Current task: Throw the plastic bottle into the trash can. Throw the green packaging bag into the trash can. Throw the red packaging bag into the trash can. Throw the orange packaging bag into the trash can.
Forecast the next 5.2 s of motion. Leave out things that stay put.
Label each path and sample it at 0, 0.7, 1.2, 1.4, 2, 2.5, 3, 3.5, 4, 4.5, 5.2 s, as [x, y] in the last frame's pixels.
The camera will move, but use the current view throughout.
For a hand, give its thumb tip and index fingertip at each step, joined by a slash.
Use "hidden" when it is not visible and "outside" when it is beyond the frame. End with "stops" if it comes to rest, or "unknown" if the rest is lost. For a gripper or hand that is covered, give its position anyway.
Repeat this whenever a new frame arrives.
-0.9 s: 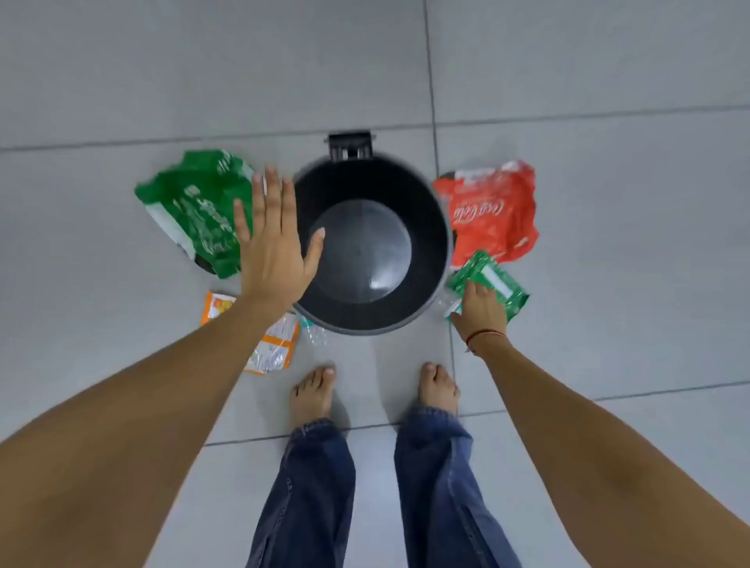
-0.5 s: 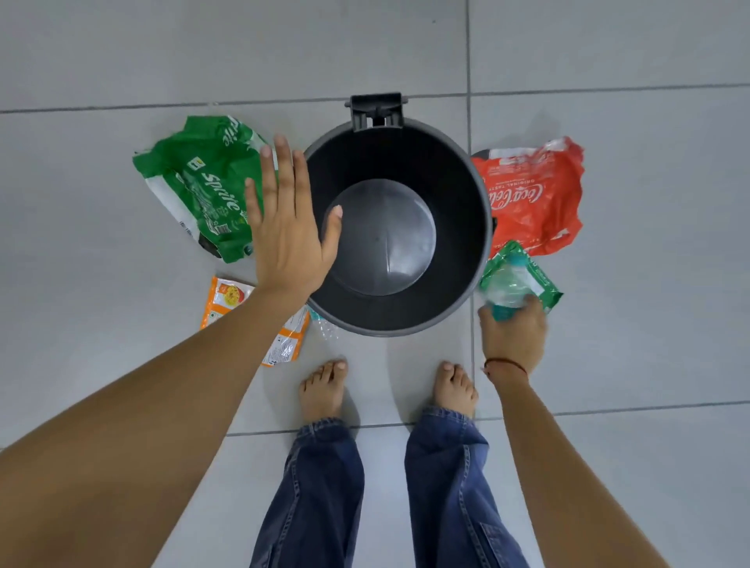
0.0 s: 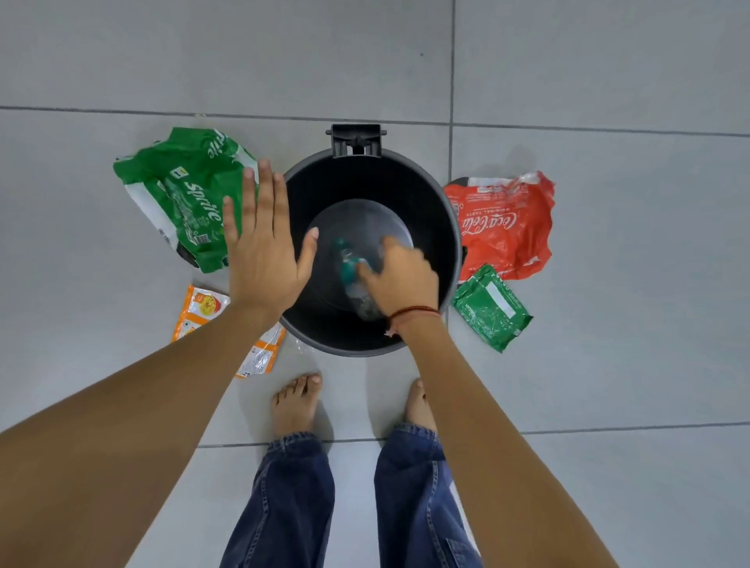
clear plastic bottle with teal label: [355, 280] [368, 195] [368, 195] [368, 195] [368, 195] hidden hidden hidden hidden hidden hidden
small green packet: [492, 308] [481, 297] [348, 251] [346, 257] [346, 257] hidden hidden hidden hidden hidden hidden
red Coca-Cola wrapper: [502, 226] [502, 226] [502, 226] [502, 226] [509, 228] [383, 267] [373, 252] [365, 262] stops
clear plastic bottle with teal label: [296, 335] [296, 335] [296, 335] [296, 335] [296, 335] [296, 335] [296, 335] [293, 326] [242, 329] [357, 236] [357, 236]
left hand: [312, 226]/[274, 173] [309, 221]/[273, 171] [305, 219]/[272, 172] [306, 219]/[272, 172] [308, 220]/[274, 173] [273, 204]/[273, 174] [308, 229]/[277, 180] [295, 320]/[270, 312] [259, 331]/[240, 345] [300, 286]/[267, 264] [317, 406]/[312, 396]
right hand: [361, 257]/[382, 242] [473, 316]/[476, 314] [366, 278]/[367, 234] [509, 209]/[514, 176] [486, 248]/[494, 218] [325, 308]/[332, 268] [310, 294]/[330, 235] [410, 231]/[462, 183] [413, 228]/[463, 185] [414, 227]/[461, 185] [419, 226]/[464, 185]

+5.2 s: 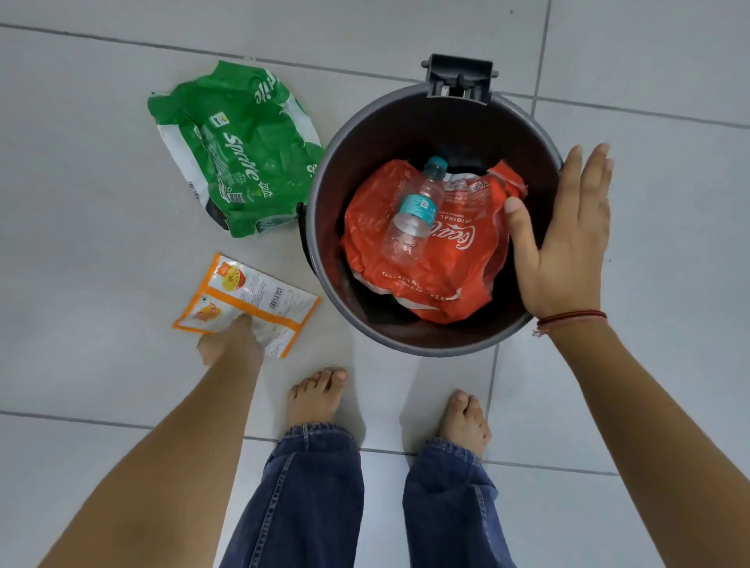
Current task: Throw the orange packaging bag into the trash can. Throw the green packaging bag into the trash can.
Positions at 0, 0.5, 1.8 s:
orange and white snack bag: [247, 305] [359, 237] [388, 226]
left hand: [339, 406]/[334, 393] [432, 228]/[402, 167] [233, 179]/[220, 162]

